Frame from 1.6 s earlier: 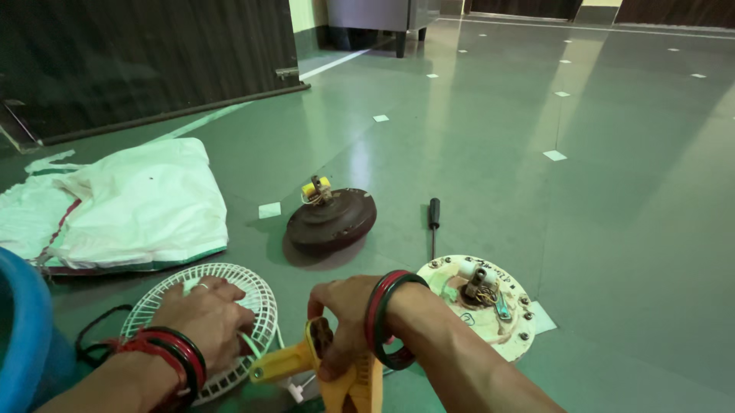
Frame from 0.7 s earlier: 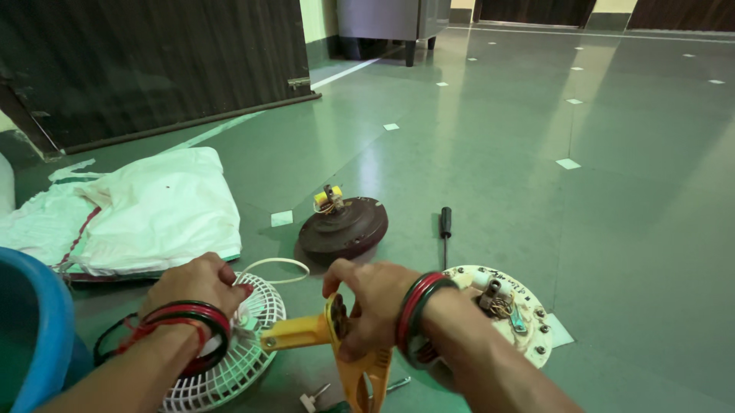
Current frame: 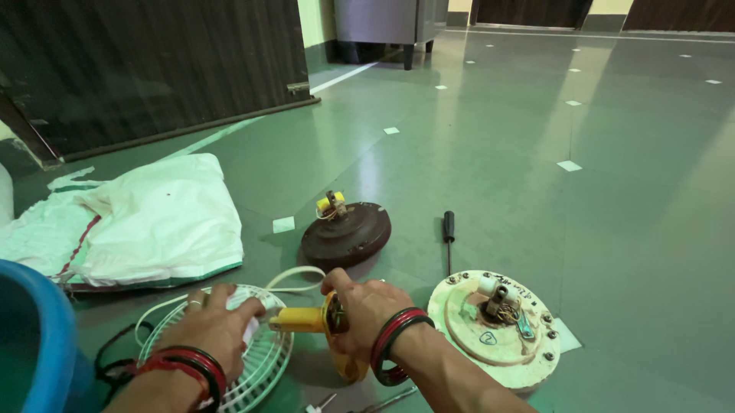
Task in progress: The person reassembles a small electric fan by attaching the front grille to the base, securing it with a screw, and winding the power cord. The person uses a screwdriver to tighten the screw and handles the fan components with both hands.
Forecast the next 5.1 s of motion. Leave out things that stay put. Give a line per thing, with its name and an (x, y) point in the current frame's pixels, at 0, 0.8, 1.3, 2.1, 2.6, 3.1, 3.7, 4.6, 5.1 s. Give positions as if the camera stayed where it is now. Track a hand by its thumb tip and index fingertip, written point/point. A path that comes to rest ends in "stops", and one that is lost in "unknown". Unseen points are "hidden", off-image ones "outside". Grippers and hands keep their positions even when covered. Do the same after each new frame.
small white fan with grille and cord: (218, 350) (214, 344) (217, 345) (209, 357) (201, 359) (200, 354) (201, 350) (199, 355) (195, 355)
yellow fan clamp base: (336, 333) (333, 328) (346, 327) (330, 310) (317, 318) (307, 315) (289, 336) (293, 328) (299, 335)
left hand: (236, 350)/(260, 312) (249, 340)/(267, 322) (239, 345)/(272, 305) (239, 358)/(271, 302) (280, 364)/(261, 331) (267, 346)/(268, 313) (243, 361)/(260, 322) (225, 354)/(251, 323) (227, 360)/(253, 321)
right hand: (337, 345)/(333, 286) (324, 331)/(332, 286) (340, 328)/(358, 296) (335, 317)/(337, 283) (325, 315)/(326, 282) (306, 337)/(314, 290) (309, 383)/(305, 333) (328, 356)/(303, 323) (313, 371)/(301, 335)

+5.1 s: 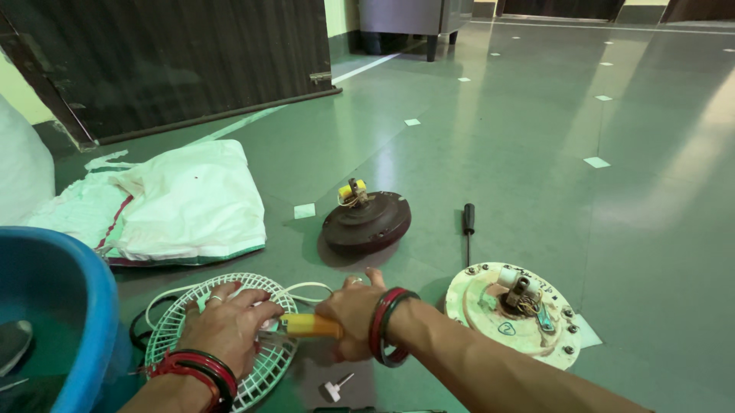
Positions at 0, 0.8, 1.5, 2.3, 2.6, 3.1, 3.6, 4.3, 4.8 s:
small white fan with grille and cord: (224, 341) (221, 340) (224, 339) (225, 341) (228, 342) (226, 345) (233, 319) (245, 321) (262, 321)
yellow fan clamp base: (324, 327) (344, 351) (353, 345) (346, 335) (342, 334) (328, 330) (273, 247) (192, 221) (168, 240)
left hand: (253, 347)/(279, 311) (285, 345)/(288, 310) (293, 344)/(285, 312) (267, 345)/(279, 321) (269, 344)/(278, 319) (254, 335)/(269, 307) (239, 295)/(231, 274) (228, 295)/(214, 264) (228, 297)/(219, 268)
right hand: (338, 363)/(326, 327) (330, 293)/(313, 302) (351, 309)/(378, 307) (342, 341)/(369, 314) (338, 355)/(368, 333) (329, 354)/(354, 324) (275, 264)/(288, 217) (174, 226)/(179, 172) (122, 208)/(134, 182)

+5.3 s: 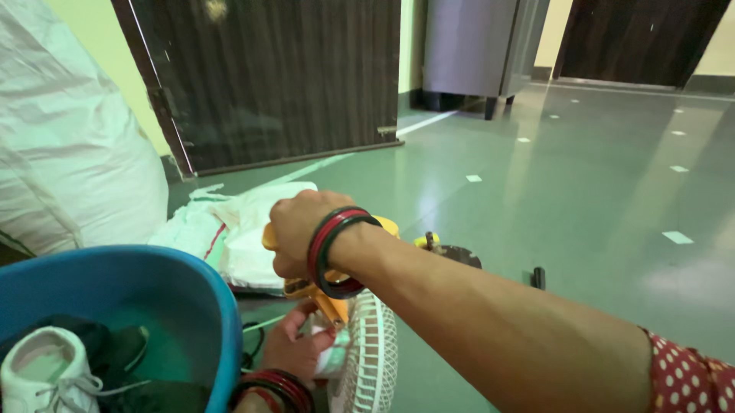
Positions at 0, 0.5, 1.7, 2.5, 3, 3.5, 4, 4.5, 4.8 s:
small white fan with grille and cord: (356, 353) (349, 347) (331, 343) (332, 359) (316, 363) (316, 358) (311, 361) (314, 366) (306, 367)
yellow fan clamp base: (312, 275) (325, 255) (296, 285) (275, 265) (263, 269) (248, 269) (251, 268) (257, 265) (245, 270)
left hand: (334, 325)/(323, 296) (325, 322)/(326, 290) (317, 293)/(293, 279) (323, 289)/(307, 280) (316, 299)/(302, 284) (302, 290)/(282, 281) (310, 300)/(291, 289) (317, 300)/(289, 273) (308, 303)/(280, 279)
right hand: (289, 261)/(296, 244) (316, 226)/(328, 219) (242, 249)/(320, 227) (322, 285)/(321, 248) (353, 334)/(345, 312) (346, 315)/(344, 310) (319, 316)/(337, 306) (326, 315)/(330, 290) (318, 317)/(322, 298)

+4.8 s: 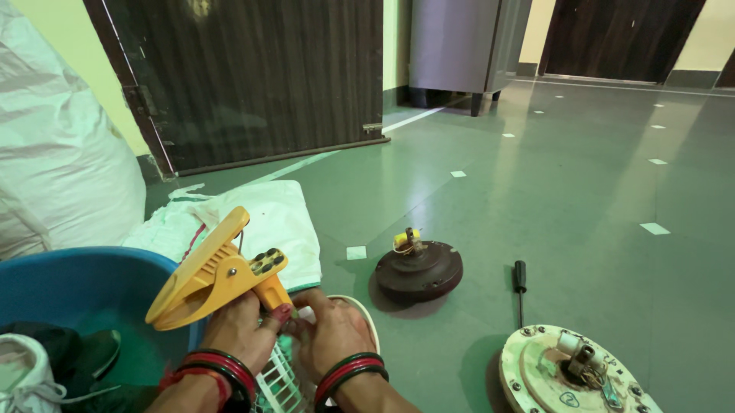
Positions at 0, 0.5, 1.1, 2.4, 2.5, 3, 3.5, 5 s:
small white fan with grille and cord: (285, 376) (285, 373) (284, 377) (313, 365) (311, 365) (299, 372) (311, 363) (329, 387)
yellow fan clamp base: (218, 275) (206, 283) (224, 273) (287, 250) (278, 251) (243, 270) (269, 257) (294, 253)
left hand: (287, 308)/(257, 284) (279, 308)/(251, 296) (294, 308)/(268, 281) (331, 300)/(308, 287) (328, 299)/(305, 286) (310, 304)/(282, 278) (324, 298)/(300, 281) (345, 305)/(323, 295)
right hand: (293, 325)/(299, 304) (294, 325)/(299, 308) (304, 326)/(309, 308) (339, 322)/(350, 307) (336, 320)/(347, 304) (319, 324)/(339, 302) (339, 329)/(358, 287) outside

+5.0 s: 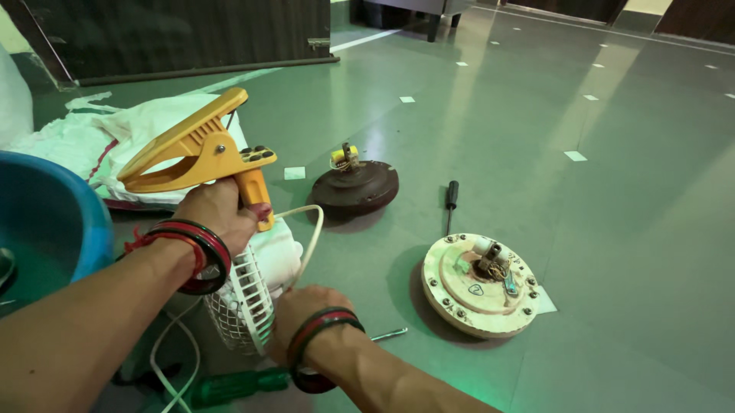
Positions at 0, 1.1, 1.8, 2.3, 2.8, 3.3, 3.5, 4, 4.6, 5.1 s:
small white fan with grille and cord: (253, 287) (250, 260) (230, 271) (216, 278) (217, 279) (232, 276) (238, 276) (248, 272) (251, 278) (255, 281)
yellow fan clamp base: (204, 149) (188, 152) (157, 161) (122, 175) (125, 175) (157, 163) (164, 161) (209, 146) stops
white-headed thumb screw: hidden (275, 223) (243, 220) (227, 226) (224, 226) (234, 212) hidden hidden hidden hidden
left hand: (268, 207)/(245, 199) (246, 187)/(228, 185) (227, 192)/(203, 187) (201, 197)/(168, 193) (203, 202)/(176, 196) (227, 196)/(202, 195) (232, 195)/(208, 198) (263, 187)/(239, 186) (265, 192)/(240, 190) (265, 187)/(242, 184)
right hand: (276, 347)/(295, 329) (282, 229)/(277, 221) (247, 225)/(247, 220) (231, 229)/(231, 224) (227, 231)/(227, 229) (233, 216)/(239, 214) (247, 223)/(243, 211) (269, 218)/(276, 215) (269, 212)/(280, 218) (276, 215)/(289, 220)

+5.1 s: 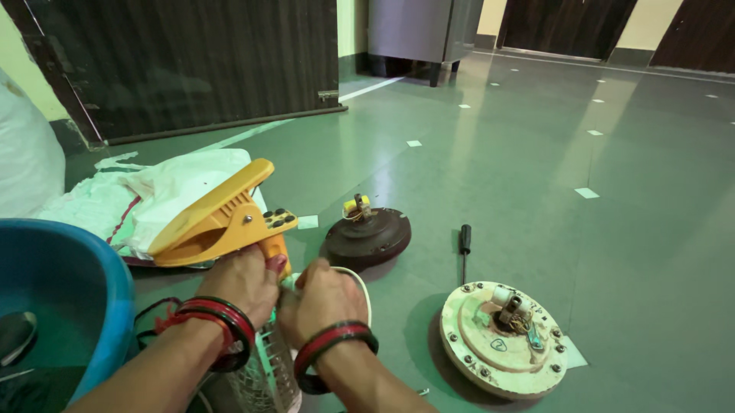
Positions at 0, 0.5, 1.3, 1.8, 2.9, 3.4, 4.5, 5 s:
small white fan with grille and cord: (271, 356) (271, 355) (271, 357) (269, 358) (265, 365) stops
yellow fan clamp base: (230, 221) (237, 226) (241, 222) (234, 222) (232, 225) (234, 225) (233, 227) (245, 225)
left hand: (282, 257)/(259, 253) (287, 261)/(262, 262) (289, 261)/(264, 267) (285, 259)/(262, 266) (282, 263)/(259, 262) (283, 264)/(264, 270) (281, 263)/(258, 261) (287, 263)/(268, 261)
right hand: (293, 288)/(305, 290) (304, 295)/(309, 308) (295, 296)/(306, 301) (295, 288)/(307, 297) (288, 301)/(301, 288) (289, 293)/(303, 301) (286, 291)/(300, 286) (294, 289)/(301, 298)

